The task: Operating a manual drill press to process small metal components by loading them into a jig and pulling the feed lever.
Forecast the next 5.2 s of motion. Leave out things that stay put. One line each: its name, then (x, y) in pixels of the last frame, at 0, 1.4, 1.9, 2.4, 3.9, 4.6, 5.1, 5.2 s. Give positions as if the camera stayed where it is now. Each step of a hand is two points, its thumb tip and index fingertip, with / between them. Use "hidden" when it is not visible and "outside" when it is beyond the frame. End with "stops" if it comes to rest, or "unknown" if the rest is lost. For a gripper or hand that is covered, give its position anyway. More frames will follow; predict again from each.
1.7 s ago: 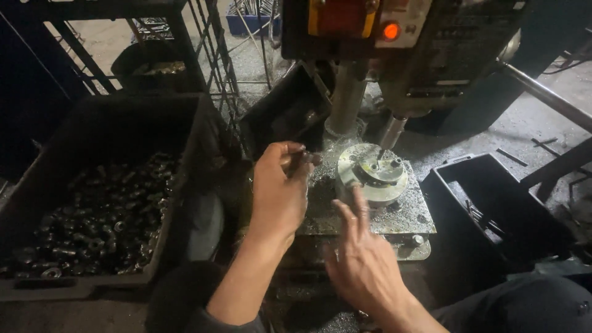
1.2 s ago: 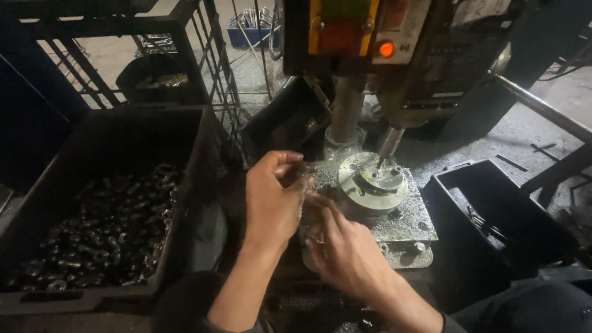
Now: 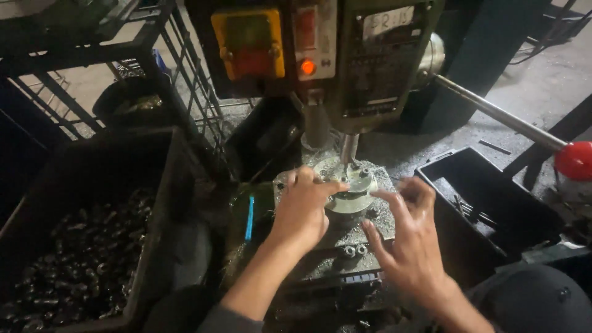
small metal component: hidden (342, 186) (337, 182) (321, 188) hidden hidden hidden hidden
left hand: (312, 206)/(343, 185) (334, 196)/(336, 178) (343, 191)/(335, 184) (322, 200)/(311, 183) (312, 233)/(324, 215) (294, 220)/(292, 194) (292, 223)/(296, 201) (296, 223)/(296, 203)
right hand: (363, 223)/(370, 198) (360, 234)/(375, 214) (372, 227)/(370, 206) (368, 185)/(372, 179) (388, 234)/(377, 198) (353, 208)/(349, 182) (345, 217)/(340, 178) (343, 218)/(342, 176)

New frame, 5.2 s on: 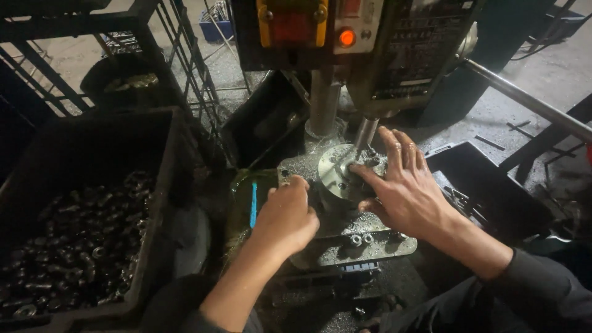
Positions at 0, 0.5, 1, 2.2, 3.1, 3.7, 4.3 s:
blue toothbrush: (254, 204) (254, 204) (254, 204) (254, 204) (254, 204) (255, 197) (255, 191)
round metal jig: (352, 172) (350, 171) (362, 180) (362, 180) (362, 180) (355, 174) (362, 175)
small metal component: hidden hidden (345, 164) (353, 179) (354, 178) hidden hidden
left hand: (305, 211)/(304, 190) (308, 200)/(312, 170) (339, 174)/(345, 138) (342, 174)/(341, 143) (343, 169)/(349, 146) (258, 193)/(247, 174) (252, 211)/(241, 197)
right hand: (354, 208)/(353, 165) (348, 193)/(352, 176) (395, 202)/(397, 191) (392, 212)/(394, 207) (398, 211)/(396, 202) (391, 226)/(392, 196) (401, 223)/(405, 203)

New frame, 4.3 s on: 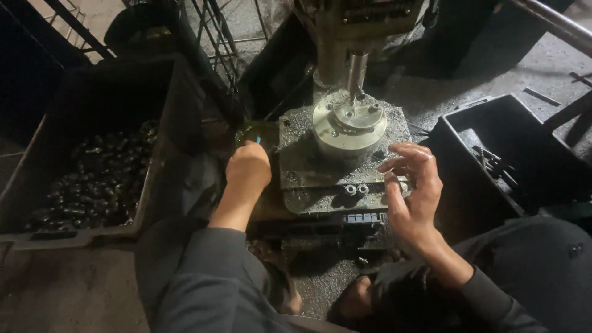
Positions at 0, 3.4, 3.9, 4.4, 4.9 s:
feed lever with red knob: (560, 23) (513, 21) (480, 40) stops
left hand: (256, 162)/(246, 148) (259, 180)/(239, 138) (259, 174)/(241, 144) (245, 161)/(231, 130) (139, 129)/(134, 130)
right hand: (392, 174)/(397, 152) (565, 144)/(581, 80) (424, 163)/(430, 136) (391, 181)/(383, 167) (377, 182)/(366, 173)

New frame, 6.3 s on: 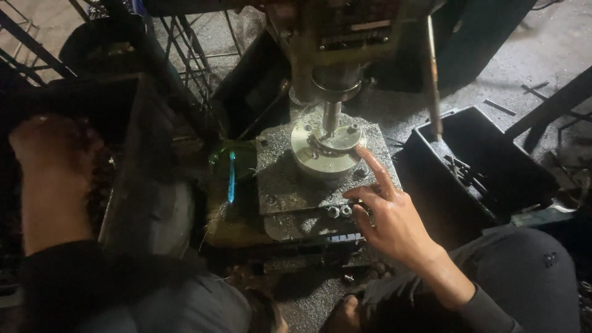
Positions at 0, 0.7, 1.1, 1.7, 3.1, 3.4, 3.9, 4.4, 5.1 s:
small metal component: hidden hidden hidden (127, 111) (211, 109) (223, 109) (218, 109) (222, 108) (218, 106)
left hand: (88, 142)/(87, 138) (114, 130)/(94, 114) (120, 124)/(105, 118) (124, 112)/(125, 100) (223, 115)/(219, 104) (236, 115)/(229, 103) (230, 114)/(224, 104) (233, 116)/(228, 104) (217, 102)/(227, 99)
right hand: (358, 209)/(347, 200) (355, 207)/(346, 200) (355, 208)/(346, 197) (357, 183)/(357, 153) (317, 211)/(309, 159) (332, 203)/(354, 156) (282, 210)/(294, 159) (262, 203)/(264, 148) (304, 210)/(299, 182)

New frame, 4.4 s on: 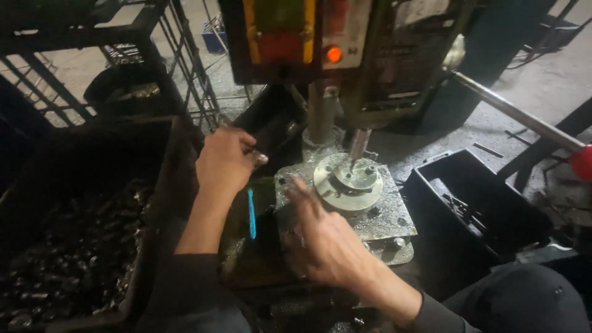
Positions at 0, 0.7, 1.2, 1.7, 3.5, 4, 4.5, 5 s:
left hand: (261, 158)/(257, 147) (248, 145)/(256, 142) (318, 182)/(333, 176) (322, 189)/(332, 181) unknown
right hand: (290, 241)/(293, 189) (330, 248)/(326, 220) (393, 207)/(414, 188) (385, 238)/(382, 215) outside (379, 242)/(361, 200) (373, 192)/(380, 162) (325, 255)/(324, 209)

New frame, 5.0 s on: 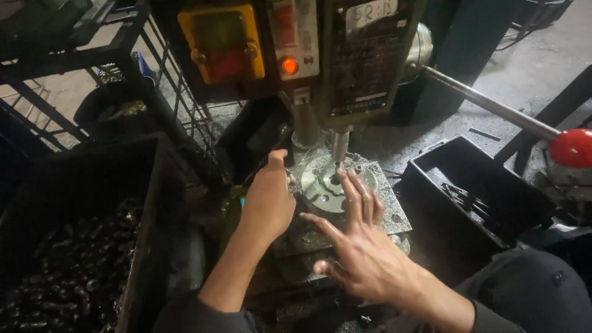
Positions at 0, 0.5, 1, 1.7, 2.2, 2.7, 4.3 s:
round metal jig: (336, 183) (350, 184) stops
small metal component: hidden (306, 172) (334, 177) (339, 187) (338, 190) (340, 188) hidden
left hand: (281, 196)/(284, 153) (309, 181)/(304, 143) (330, 187)/(326, 148) (331, 181)/(326, 147) (334, 182)/(324, 145) (333, 182)/(327, 139) (264, 241)/(232, 210)
right hand: (315, 260)/(312, 213) (318, 272)/(317, 225) (390, 209)/(395, 208) (392, 208)/(405, 210) (390, 221)/(398, 201) (387, 232)/(394, 202) (380, 227)/(382, 227)

